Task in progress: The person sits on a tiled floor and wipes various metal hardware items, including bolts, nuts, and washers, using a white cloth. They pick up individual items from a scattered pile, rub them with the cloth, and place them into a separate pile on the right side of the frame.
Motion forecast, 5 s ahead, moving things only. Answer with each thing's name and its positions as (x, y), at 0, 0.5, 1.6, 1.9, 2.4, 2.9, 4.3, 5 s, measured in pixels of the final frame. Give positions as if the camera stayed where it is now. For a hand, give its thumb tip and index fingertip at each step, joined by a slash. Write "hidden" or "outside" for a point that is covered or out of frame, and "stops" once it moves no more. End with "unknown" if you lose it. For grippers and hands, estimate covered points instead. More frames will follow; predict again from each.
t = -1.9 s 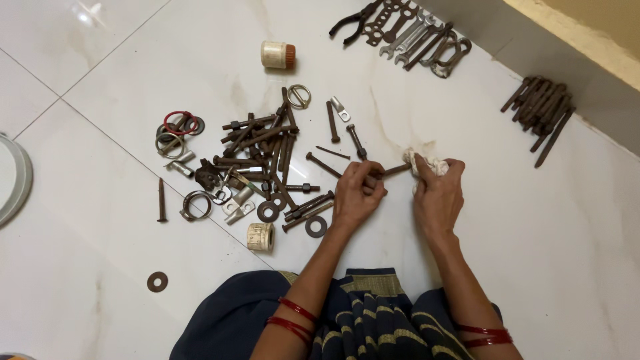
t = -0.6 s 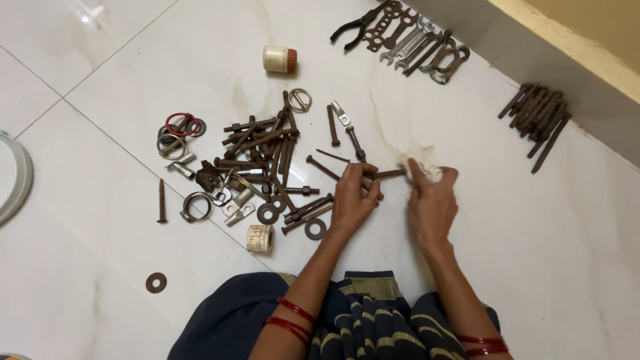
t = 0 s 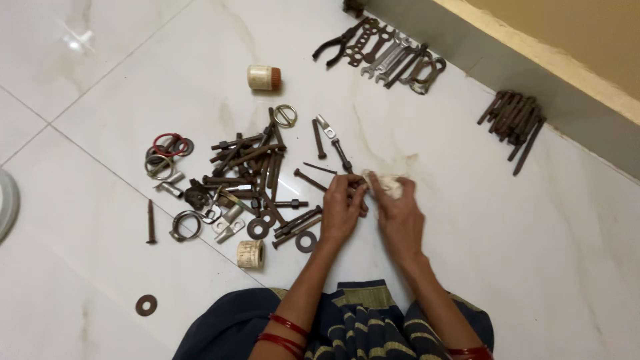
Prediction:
white cloth: (387, 185) (412, 183) (398, 180) (411, 183) (410, 180) (396, 181) (391, 183) (417, 181)
long rusty bolt: (362, 182) (380, 184) (374, 184) (379, 184) (374, 181) (368, 185) (365, 184) (382, 184)
right hand: (388, 204)/(374, 177) (405, 198)/(393, 170) (398, 199)/(388, 170) (407, 197)/(397, 170) (410, 197)/(398, 170) (393, 198)/(381, 172) (388, 194)/(378, 171) (413, 196)/(406, 166)

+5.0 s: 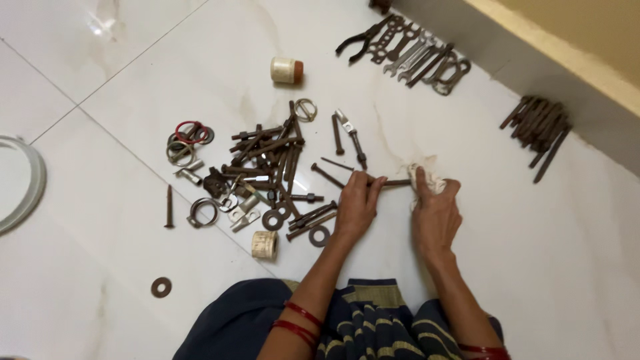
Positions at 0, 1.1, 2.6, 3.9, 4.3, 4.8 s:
white cloth: (428, 181) (399, 179) (430, 178) (427, 178) (425, 184) (428, 179)
long rusty bolt: (393, 183) (374, 181) (393, 183) stops
left hand: (383, 179)/(373, 187) (374, 183)/(372, 180) (375, 191)/(379, 181) stops
right hand: (424, 196)/(418, 165) (398, 196)/(385, 174) (425, 194)/(417, 169) (422, 202)/(413, 172) (421, 201)/(412, 173) (423, 201)/(417, 172)

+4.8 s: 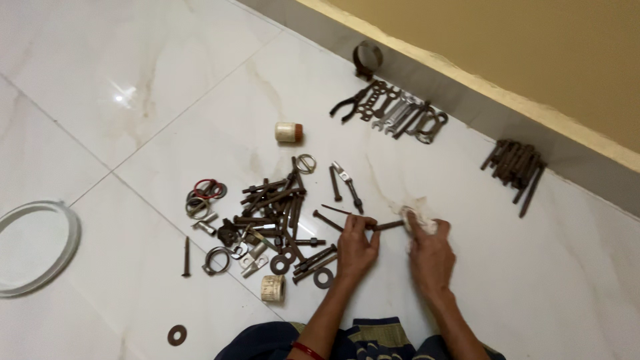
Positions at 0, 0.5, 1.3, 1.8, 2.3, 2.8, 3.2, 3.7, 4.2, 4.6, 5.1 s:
white cloth: (420, 218) (418, 216) (417, 220) (393, 224) (390, 225) (388, 225) (412, 221) (414, 221) (420, 221) (431, 222) (426, 220)
long rusty bolt: (387, 225) (384, 224) (386, 225) (369, 224) (368, 227) (366, 226) (381, 226) (381, 226) (385, 224) stops
right hand: (418, 239)/(409, 212) (415, 240)/(405, 211) (415, 240)/(404, 213) (394, 242)/(382, 219) (398, 243)/(380, 218) (391, 241)/(376, 220) (411, 239)/(399, 215) (411, 239)/(400, 214) (416, 242)/(406, 213) (428, 241)/(417, 212) (424, 235)/(414, 211)

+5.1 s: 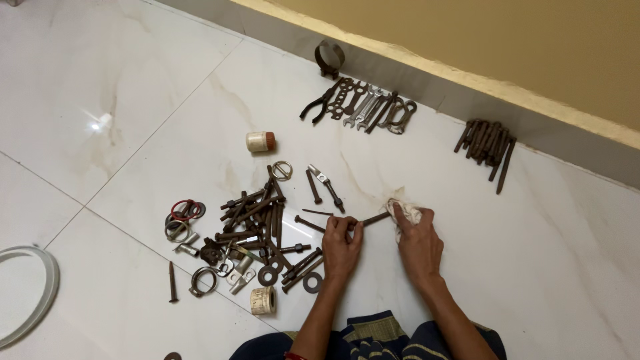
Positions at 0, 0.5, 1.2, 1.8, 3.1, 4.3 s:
white cloth: (406, 211) (409, 211) (381, 215) (374, 217) (460, 194) (375, 200)
long rusty bolt: (371, 220) (371, 216) (360, 225) (353, 224) (345, 208) (332, 201)
left hand: (360, 224)/(355, 223) (361, 223)/(355, 225) (359, 226)/(352, 226) (361, 225)/(354, 225) (334, 214)/(334, 213) (319, 208)/(319, 204)
right hand: (406, 226)/(393, 203) (407, 231)/(394, 204) (386, 232)/(371, 208) (380, 237)/(365, 212) (453, 207)/(454, 189) (387, 217)/(376, 195)

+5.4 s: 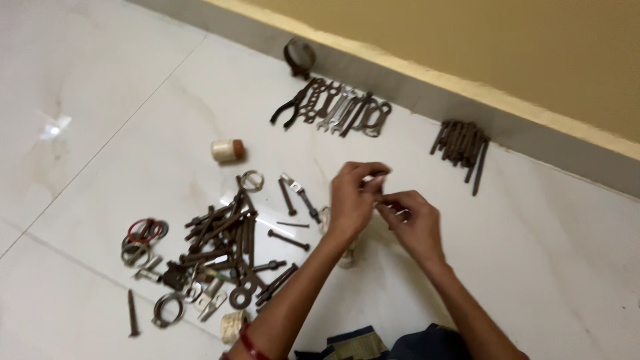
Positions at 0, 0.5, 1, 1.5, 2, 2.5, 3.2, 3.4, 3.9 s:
white cloth: (345, 255) (345, 255) (345, 255) (345, 255) (337, 240) (330, 227) (369, 227) (375, 222) (367, 212)
long rusty bolt: (383, 200) (481, 166) (487, 156) hidden hidden hidden hidden hidden hidden
long rusty bolt with wide head: hidden hidden hidden hidden hidden hidden (325, 224) (343, 228) (352, 235)
left hand: (381, 177)/(386, 168) (440, 158)/(441, 133) (422, 173)/(425, 155) (375, 187)/(372, 177) (272, 214)/(276, 211) (236, 231)/(240, 219) (316, 219)/(317, 209) (333, 234)/(333, 228) (349, 242)/(348, 240)
right hand: (381, 207)/(382, 197) (476, 168)/(479, 171) (481, 159)/(484, 156) (448, 170)/(449, 164) (333, 231)/(312, 205) (336, 250)/(331, 219) (370, 260)/(369, 219) (380, 240)/(381, 213) (379, 228)/(364, 213)

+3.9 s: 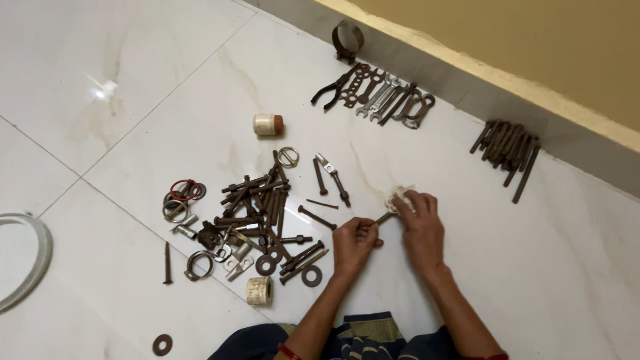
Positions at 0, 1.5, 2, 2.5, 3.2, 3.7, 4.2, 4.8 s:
white cloth: (399, 199) (400, 203) (403, 211) (414, 211) (399, 218) (385, 209) (380, 220) (373, 219)
long rusty bolt with wide head: (379, 221) (378, 219) (380, 217) (382, 216) (395, 203) (377, 202) (370, 210) (365, 206)
left hand: (375, 227)/(374, 225) (373, 225)/(371, 228) (372, 224)/(369, 228) (373, 224)/(370, 227) (385, 228)/(384, 230) (370, 202)/(367, 196) (367, 204)/(364, 204) (366, 200)/(362, 200)
right hand: (407, 218)/(395, 201) (392, 218)/(390, 198) (401, 217)/(401, 197) (414, 216)/(409, 198) (402, 210)/(394, 208) (377, 212)/(382, 197) (371, 215)/(370, 220) (362, 222)/(366, 215)

